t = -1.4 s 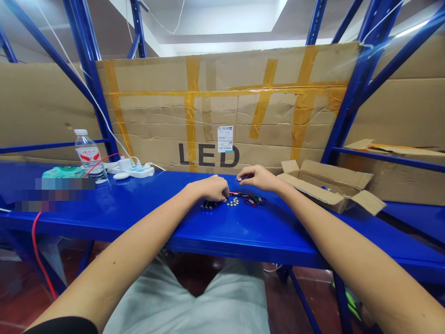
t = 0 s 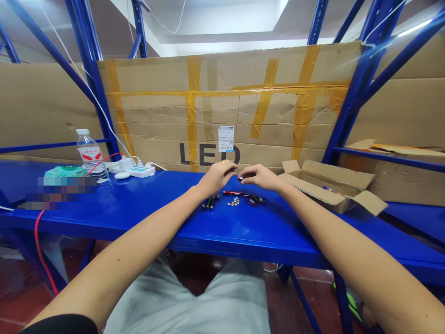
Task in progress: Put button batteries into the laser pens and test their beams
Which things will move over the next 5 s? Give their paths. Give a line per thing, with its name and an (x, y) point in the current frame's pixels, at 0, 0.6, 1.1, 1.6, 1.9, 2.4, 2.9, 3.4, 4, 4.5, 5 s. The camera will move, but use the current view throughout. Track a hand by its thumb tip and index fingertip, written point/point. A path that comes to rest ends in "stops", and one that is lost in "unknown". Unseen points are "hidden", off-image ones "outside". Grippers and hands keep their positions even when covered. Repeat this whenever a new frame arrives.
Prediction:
silver pen end cap: (218, 197) (218, 195) (218, 194) (233, 172) (233, 170) (234, 172) (233, 173) (235, 173) hidden hidden (232, 171)
left hand: (236, 172)/(239, 170) (234, 175)/(245, 167) (216, 194)/(218, 196) (232, 174)/(234, 175) (233, 172)/(233, 174) (234, 173)/(232, 176) (233, 173)/(231, 177) (235, 173)/(234, 176) (235, 174)/(236, 177) (236, 176)/(236, 179) (232, 173)/(232, 175)
right hand: (241, 183)/(239, 180) (241, 178)/(240, 176) (239, 181)/(238, 180) (237, 178)/(230, 178) (236, 179)/(236, 174) (236, 175)/(237, 178) (237, 176)/(237, 177) (236, 179)/(239, 174) (239, 173)/(240, 180) (235, 179)/(241, 178) (237, 171)/(238, 172)

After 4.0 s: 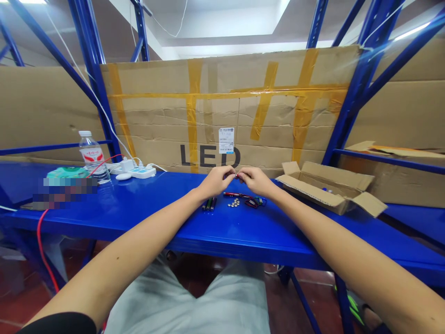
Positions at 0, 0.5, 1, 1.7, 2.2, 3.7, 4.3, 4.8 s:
red laser pen: (238, 174) (240, 176) (238, 176) (211, 166) (221, 171) (228, 177) (229, 170) (231, 171)
left hand: (236, 176)/(236, 178) (236, 177)/(236, 180) (232, 175)/(232, 176) (212, 159)/(211, 160) (225, 166)/(226, 168) (235, 174)/(230, 174) (228, 168)/(226, 169) (232, 173)/(230, 170)
right hand: (239, 174)/(241, 182) (236, 181)/(241, 180) (237, 172)/(238, 174) (249, 205)/(251, 204) (245, 191)/(250, 194) (235, 175)/(230, 171) (239, 172)/(235, 168) (238, 175)/(234, 173)

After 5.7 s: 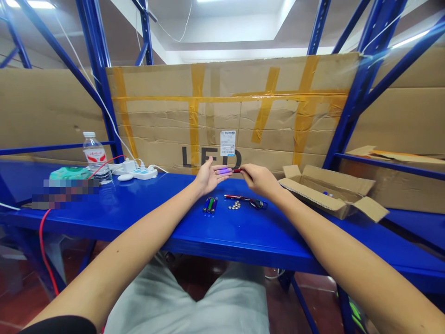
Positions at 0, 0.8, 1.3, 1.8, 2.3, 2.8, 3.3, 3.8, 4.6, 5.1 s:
left hand: (211, 155)/(228, 165) (213, 156)/(227, 164) (225, 172)/(227, 163) (223, 176)/(229, 166) (221, 177)/(230, 168) (221, 175)/(229, 168) (221, 175)/(228, 169) (222, 175)/(227, 169) (221, 175)/(228, 169) (230, 177)/(233, 174)

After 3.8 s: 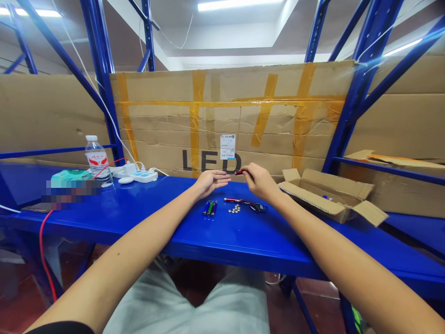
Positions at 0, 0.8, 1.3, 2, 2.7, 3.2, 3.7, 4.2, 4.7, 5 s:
red laser pen: (240, 173) (241, 173) (236, 177) (233, 193) (234, 199) stops
blue laser pen: (214, 209) (214, 209) (214, 209) (214, 209) (214, 209) (214, 209) (214, 209) (234, 201) (255, 194) (253, 194)
left hand: (222, 178)/(227, 173) (221, 178)/(227, 172) (229, 180)/(233, 177) (227, 191)/(230, 191) (230, 197)/(231, 198) (231, 199)/(233, 197) (216, 200)/(216, 201) (220, 202)/(218, 201) (227, 204)/(226, 203) (234, 211)/(235, 209)
right hand: (244, 172)/(239, 174) (245, 173)/(240, 176) (242, 176)/(238, 177) (241, 195)/(241, 198) (242, 197)/(245, 201) (243, 195)/(247, 201) (221, 205)/(212, 207) (219, 225)/(222, 225) (248, 192)/(248, 190) (249, 192)/(249, 190)

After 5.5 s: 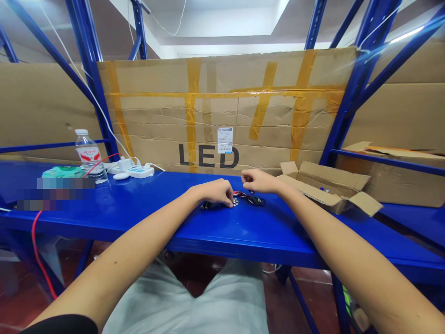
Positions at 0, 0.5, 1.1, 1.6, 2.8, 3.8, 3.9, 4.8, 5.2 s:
blue laser pen: hidden hidden (241, 186) (240, 174) (245, 175) (243, 179) (244, 179) stops
silver button battery: (231, 205) (229, 205) (227, 205) (235, 170) hidden hidden hidden hidden hidden
silver button battery: hidden hidden hidden hidden (234, 205) (232, 201) (236, 182) hidden hidden
left hand: (231, 207)/(232, 206) (227, 209)/(230, 204) (225, 208)/(226, 206) (233, 173)/(236, 173) (234, 207)/(231, 206) (229, 204)/(230, 205) (234, 190)/(235, 192) (232, 179)/(236, 180) (232, 201)/(236, 203)
right hand: (247, 186)/(247, 184) (246, 187)/(246, 185) (239, 186)/(239, 184) (237, 174)/(241, 171) (239, 181)/(236, 179) (239, 185)/(236, 185) (238, 184)/(238, 185) (238, 182)/(237, 181) (240, 183)/(237, 181)

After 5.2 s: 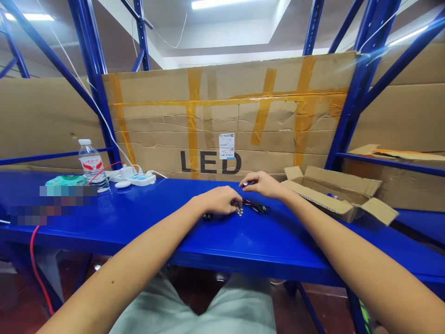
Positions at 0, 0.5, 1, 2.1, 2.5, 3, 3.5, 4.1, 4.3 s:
silver button battery: hidden hidden hidden hidden hidden (249, 213) (245, 184) (244, 184) hidden
left hand: (235, 209)/(240, 211) (238, 219)/(243, 220) (234, 211)/(234, 210) (235, 203)/(240, 206) (246, 211)/(246, 212) (249, 215)/(247, 215) (244, 187)/(246, 189) (243, 184)/(246, 186) (235, 188)/(240, 190)
right hand: (243, 190)/(240, 188) (243, 190)/(240, 188) (243, 191)/(241, 189) (245, 193)/(246, 194) (247, 192)/(248, 193) (249, 191)/(248, 192) (243, 191)/(244, 192) stops

